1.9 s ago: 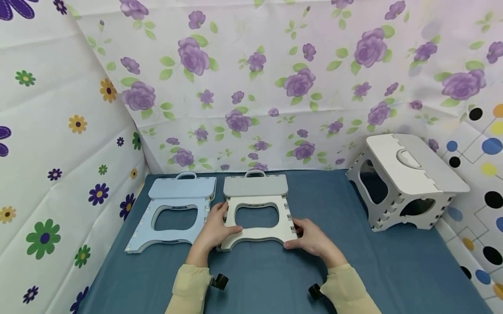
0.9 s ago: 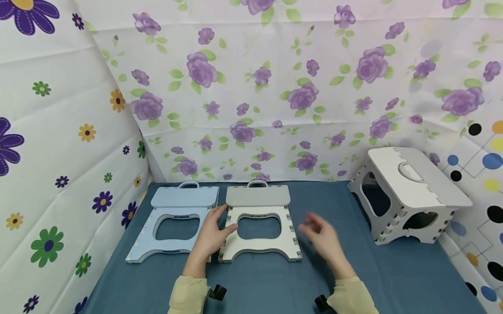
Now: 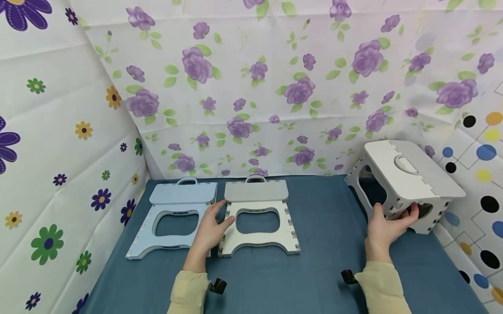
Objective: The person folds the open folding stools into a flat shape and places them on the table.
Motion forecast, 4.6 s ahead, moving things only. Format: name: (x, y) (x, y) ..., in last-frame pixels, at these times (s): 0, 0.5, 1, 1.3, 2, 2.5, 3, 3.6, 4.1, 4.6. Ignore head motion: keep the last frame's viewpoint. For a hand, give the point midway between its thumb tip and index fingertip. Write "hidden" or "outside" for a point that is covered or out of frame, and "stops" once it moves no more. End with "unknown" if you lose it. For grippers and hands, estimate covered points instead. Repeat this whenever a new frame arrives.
grey and white folding stool: (402, 187) (401, 186) (400, 186) (399, 187) (387, 186) (373, 190) (369, 191) (366, 192) (364, 194) (362, 199)
left hand: (227, 207) (228, 206) (230, 207) (230, 207) (232, 207) (235, 208) (238, 209) (263, 212) (296, 219) (312, 221)
right hand: (391, 200) (386, 199) (385, 203) (384, 206) (383, 206) (379, 209) (385, 213) (383, 212) stops

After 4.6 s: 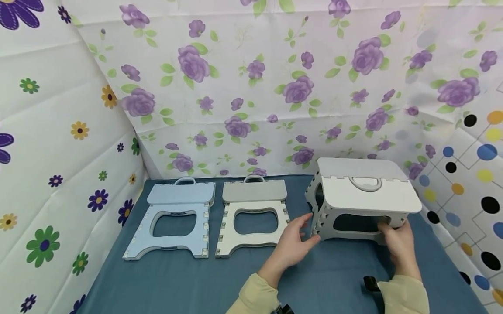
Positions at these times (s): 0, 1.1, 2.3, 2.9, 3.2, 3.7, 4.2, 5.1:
grey and white folding stool: (362, 199) (357, 202) (356, 205) stops
left hand: (311, 222) (314, 232) stops
right hand: (382, 216) (370, 224) (367, 225) stops

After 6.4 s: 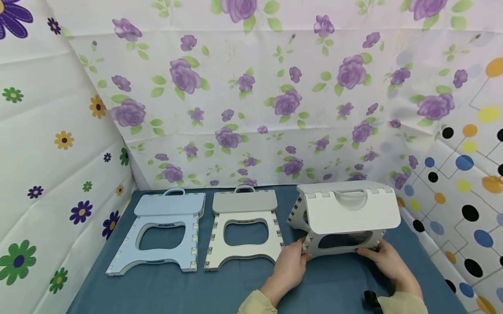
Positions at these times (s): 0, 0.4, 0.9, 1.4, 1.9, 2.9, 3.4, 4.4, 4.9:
grey and white folding stool: (345, 217) (345, 218) (345, 219) (347, 221) (348, 221) (350, 222) (351, 223) stops

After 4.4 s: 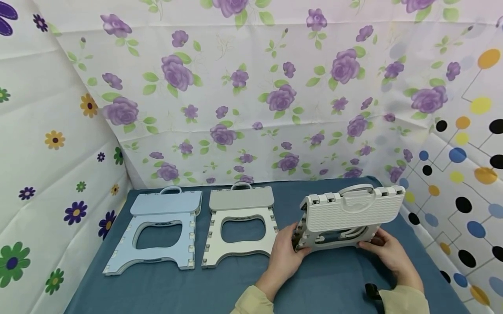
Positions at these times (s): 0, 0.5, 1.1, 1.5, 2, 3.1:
grey and white folding stool: (347, 218) (349, 219) (348, 219) (346, 215) (335, 212) (327, 215)

